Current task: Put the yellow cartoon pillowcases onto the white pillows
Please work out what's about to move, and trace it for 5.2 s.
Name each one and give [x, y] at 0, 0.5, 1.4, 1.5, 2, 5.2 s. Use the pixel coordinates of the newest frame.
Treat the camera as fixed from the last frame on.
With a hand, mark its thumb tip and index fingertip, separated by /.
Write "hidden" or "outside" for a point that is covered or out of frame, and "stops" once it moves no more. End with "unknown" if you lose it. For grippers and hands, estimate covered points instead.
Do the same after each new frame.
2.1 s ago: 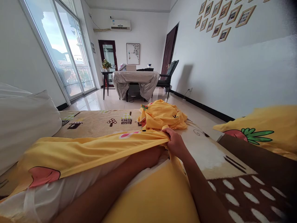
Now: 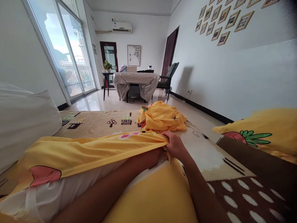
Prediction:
white pillow: [77, 187] [76, 187] [77, 187] [77, 187] [76, 187] [66, 190]
left hand: [161, 153]/[167, 146] [161, 152]/[167, 146] [162, 147]/[165, 145] [162, 147]/[164, 141] [159, 146]/[159, 138] [173, 160]/[171, 160]
right hand: [167, 145]/[160, 139] [165, 143]/[160, 139] [163, 143]/[160, 141] [163, 143]/[160, 141] [163, 143]/[160, 141] [165, 135]/[166, 135]

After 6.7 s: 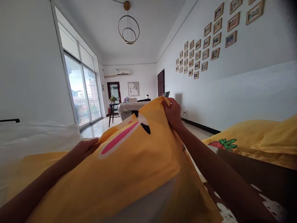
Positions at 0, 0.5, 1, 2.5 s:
yellow cartoon pillowcase: [116, 170] [85, 158] [98, 153] [102, 162]
white pillow: [142, 209] [79, 204] [89, 193] [102, 194]
right hand: [162, 101]/[162, 104] [155, 107]/[158, 112] [148, 104]/[153, 111] [164, 174]/[160, 171]

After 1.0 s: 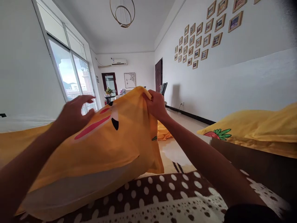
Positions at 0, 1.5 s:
yellow cartoon pillowcase: [88, 149] [97, 156]
white pillow: [79, 191] [98, 187]
right hand: [144, 94]/[149, 101] [160, 165]/[156, 161]

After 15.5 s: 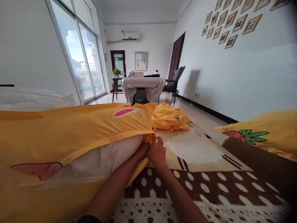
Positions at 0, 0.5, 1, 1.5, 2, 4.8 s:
yellow cartoon pillowcase: [77, 131] [76, 131] [74, 131] [76, 130] [76, 129] [99, 135]
white pillow: hidden hidden [89, 161] [91, 157] [93, 156] hidden
right hand: [154, 149]/[154, 136] [158, 147]/[156, 149] [152, 148]/[152, 146] [153, 144]/[151, 146] [150, 149]/[151, 147] [156, 144]/[152, 142]

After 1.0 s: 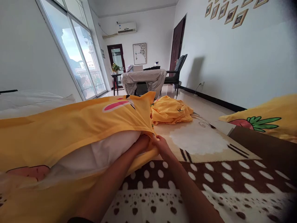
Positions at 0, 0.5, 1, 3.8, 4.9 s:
yellow cartoon pillowcase: [74, 130] [77, 129] [78, 128] [98, 132] [144, 151]
white pillow: [93, 157] [94, 154] [96, 152] hidden [144, 123]
right hand: [153, 141]/[153, 140] [154, 138]/[153, 140] [152, 143]/[153, 141] [156, 137]/[153, 135] outside/[101, 219]

